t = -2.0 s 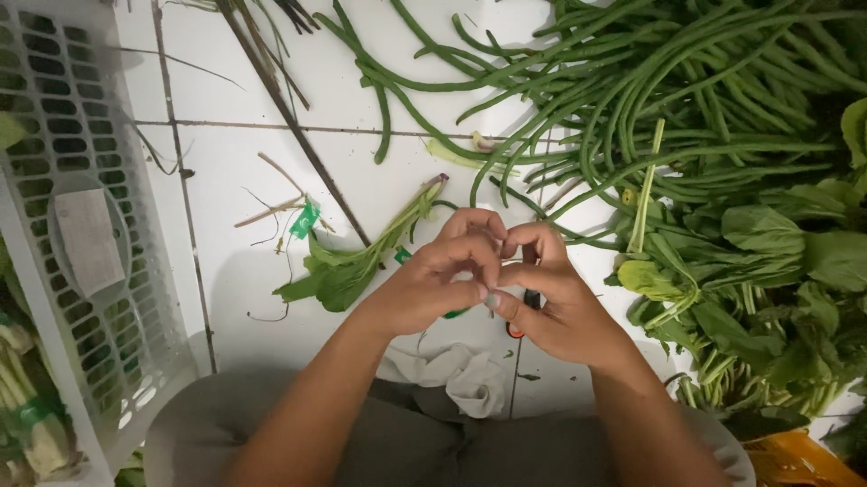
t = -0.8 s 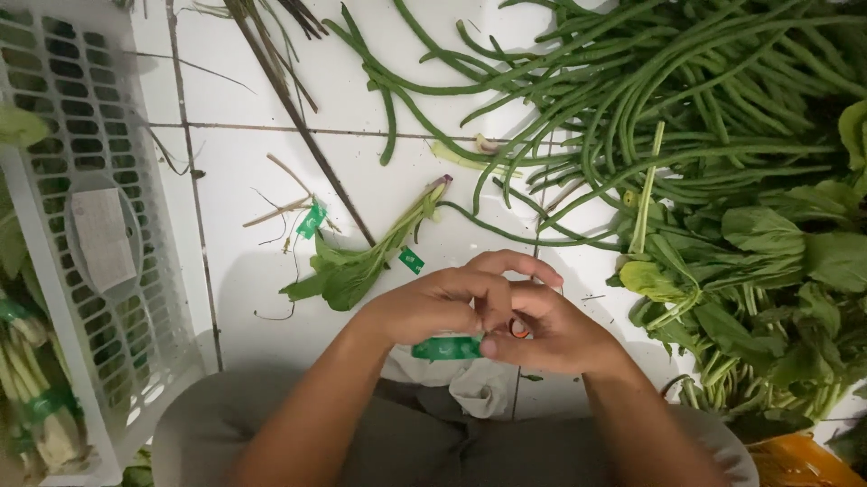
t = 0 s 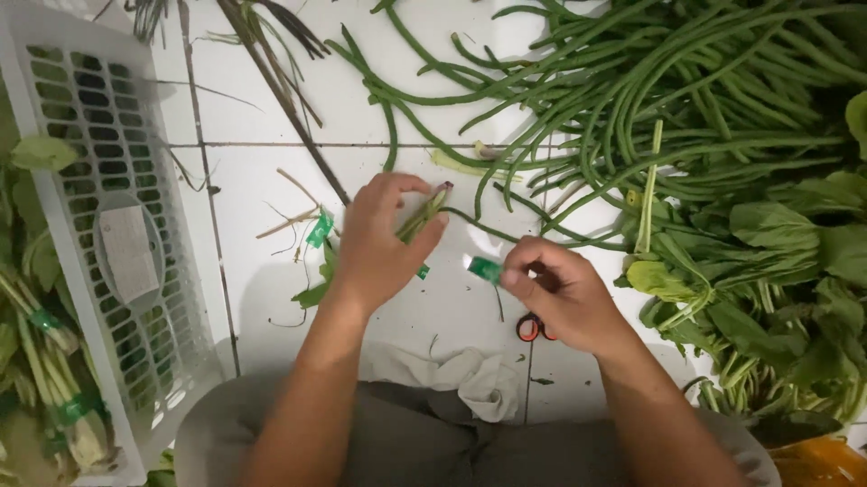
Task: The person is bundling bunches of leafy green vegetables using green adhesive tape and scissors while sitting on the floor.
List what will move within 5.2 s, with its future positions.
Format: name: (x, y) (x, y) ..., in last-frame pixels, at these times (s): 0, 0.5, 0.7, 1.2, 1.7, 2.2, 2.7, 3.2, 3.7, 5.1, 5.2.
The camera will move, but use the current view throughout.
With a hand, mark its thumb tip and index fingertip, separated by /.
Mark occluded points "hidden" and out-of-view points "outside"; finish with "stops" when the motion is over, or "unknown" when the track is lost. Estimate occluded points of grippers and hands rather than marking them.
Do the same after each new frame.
green tape roll: (504, 273) (524, 273) (528, 271) (522, 271) (555, 240) (568, 240) (554, 244) (552, 246) (542, 255) (583, 229) (560, 240)
small bunch of leafy greens: (410, 225) (443, 244) (451, 243) (459, 258) (467, 271) (495, 285) (469, 289) (462, 291) (469, 292) (486, 275) (479, 266)
left hand: (446, 222)/(431, 190) (470, 245)/(465, 232) (465, 226)/(481, 247) (487, 245)/(502, 233) (490, 284)/(504, 284) (491, 294)/(522, 284) (507, 294)/(502, 283) (501, 290)/(490, 288) (495, 292)/(482, 290) (489, 258)/(501, 276) (486, 252)/(496, 256)
right hand: (511, 276)/(507, 277) (521, 272)/(519, 279) (522, 270)/(523, 278) (515, 270)/(517, 277) (536, 261)/(568, 235) (552, 285)/(599, 242) (527, 283)/(570, 246) (524, 284)/(558, 250) (518, 284)/(544, 254) (563, 254)/(580, 231) (568, 263)/(568, 248)

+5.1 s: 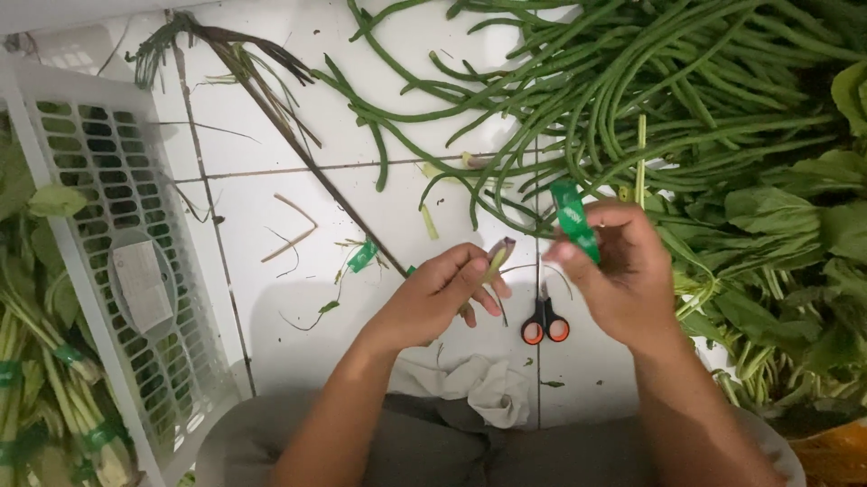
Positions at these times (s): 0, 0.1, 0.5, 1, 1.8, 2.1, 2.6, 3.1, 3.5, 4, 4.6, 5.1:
green tape roll: (574, 223) (551, 235) (521, 266) (523, 268) (501, 253) (516, 231) (520, 233) (514, 229) (516, 231) (481, 235) (423, 204) (454, 193)
small bunch of leafy greens: (481, 276) (473, 267) (471, 262) (465, 263) (473, 308) (476, 287) (498, 282) (495, 285) (492, 286) (461, 279) (450, 267) (448, 265)
black and orange scissors: (543, 310) (543, 310) (543, 310) (543, 310) (543, 310) (543, 310) (543, 310) (543, 310) (543, 310) (543, 310) (525, 310) (547, 289)
left hand: (482, 259)/(496, 276) (478, 253)/(490, 256) (481, 256)/(501, 227) (486, 251)/(497, 239) (499, 304)/(503, 307) (503, 301)/(495, 289) (496, 281)/(504, 286) (490, 276)/(495, 284) (486, 273)/(486, 279) (497, 276)/(499, 267) (464, 238)/(456, 234) (477, 249)/(473, 238)
right hand: (556, 250)/(572, 226) (562, 258)/(561, 243) (518, 268)/(516, 277) (510, 270)/(512, 266) (542, 280)/(508, 284) (517, 262)/(502, 264) (513, 252)/(508, 264) (507, 262)/(500, 264) (506, 278)/(502, 271) (502, 276)/(509, 255) (531, 325)/(526, 301) (559, 307)/(554, 254)

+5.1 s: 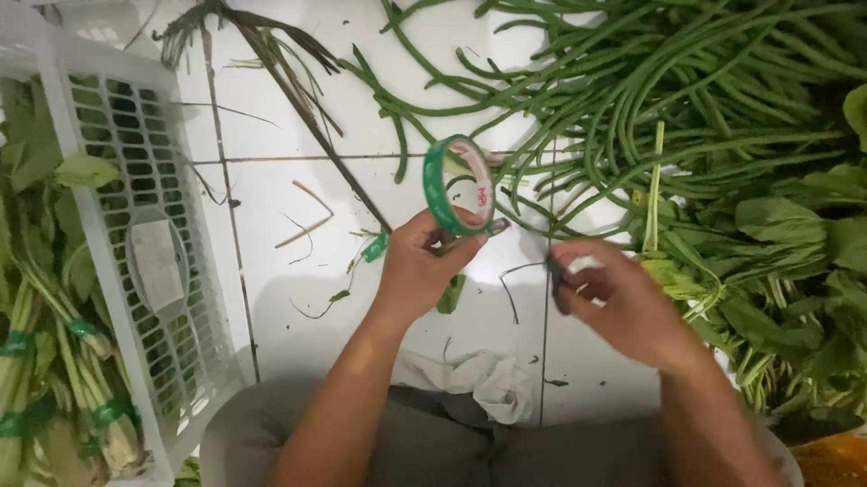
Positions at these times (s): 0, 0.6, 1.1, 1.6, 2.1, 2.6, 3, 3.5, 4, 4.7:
green tape roll: (459, 185) (488, 210) (480, 202) (502, 218) (516, 230) (530, 242) (522, 230) (479, 201) (478, 205) (492, 208)
small bunch of leafy greens: (451, 257) (468, 264) (457, 262) (473, 276) (481, 288) (485, 296) (484, 296) (475, 274) (479, 277) (488, 287)
black and orange scissors: (557, 273) (555, 250) (550, 258) (569, 309) (565, 310) (567, 319) (562, 317) (525, 307) (501, 280) (501, 253)
left hand: (481, 242)/(477, 230) (500, 257)/(498, 254) (483, 240)/(478, 254) (491, 266)/(483, 273) (492, 276)/(497, 277) (498, 287)/(511, 280) (497, 278)/(506, 274) (476, 246)/(488, 250) (472, 250)/(484, 255) (483, 254)/(497, 250)
right hand: (559, 303)/(555, 250) (517, 274)/(536, 254) (523, 287)/(555, 248) (584, 365)/(583, 319) (583, 362)/(582, 322) (588, 368)/(580, 326) (573, 358)/(576, 328) (546, 328)/(549, 332) (520, 304)/(512, 299) (506, 297)/(492, 278)

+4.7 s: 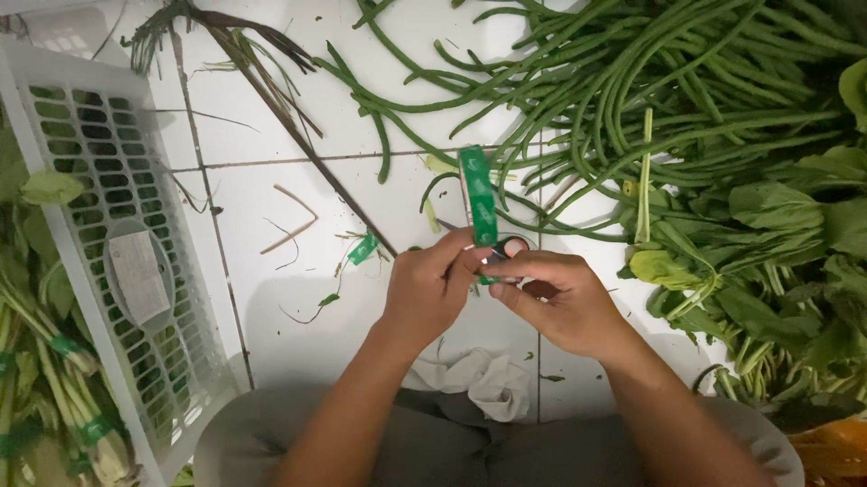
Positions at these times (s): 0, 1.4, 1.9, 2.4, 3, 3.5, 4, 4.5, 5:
green tape roll: (477, 196) (455, 246) (649, 299) stops
small bunch of leafy greens: (477, 277) (488, 286) (461, 214) (94, 35) (133, 230) stops
black and orange scissors: (496, 246) (525, 262) stops
left hand: (473, 245)/(488, 241) (460, 237)/(447, 235) (553, 238)/(577, 225) (115, 189)/(79, 153) (284, 248)/(249, 216) (539, 257)/(534, 226) (539, 234)/(526, 204) (532, 229)/(522, 201) (527, 228)/(525, 208)
right hand: (498, 288)/(483, 270) (563, 235)/(550, 245) (604, 284)/(605, 252) (638, 267)/(627, 234) (739, 224)/(739, 200) (745, 225)/(736, 218) outside outside outside

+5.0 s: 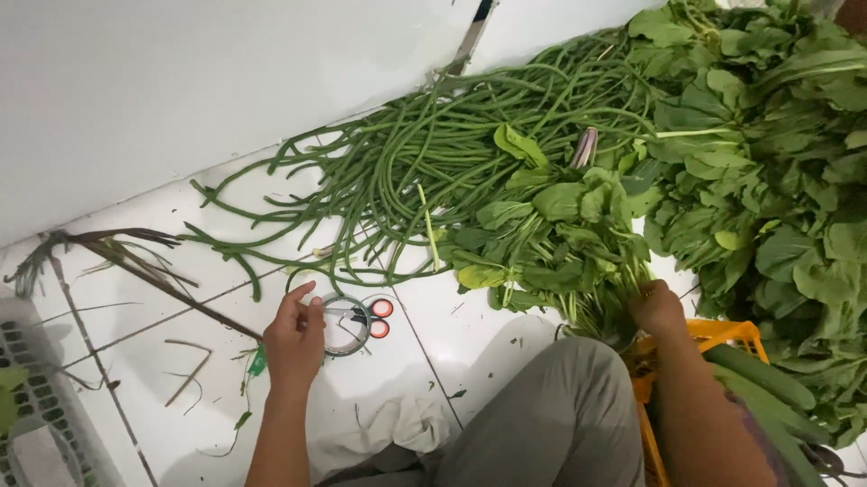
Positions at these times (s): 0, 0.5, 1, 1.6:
leafy green stalk: (627, 264) (613, 253) (589, 263) (573, 298)
left hand: (313, 302)/(315, 288) (336, 372)/(333, 367) (380, 427)/(358, 430) (361, 477)/outside
right hand: (632, 301)/(646, 291) (647, 281)/(650, 276) (640, 249)/(632, 234) (615, 261)/(610, 251)

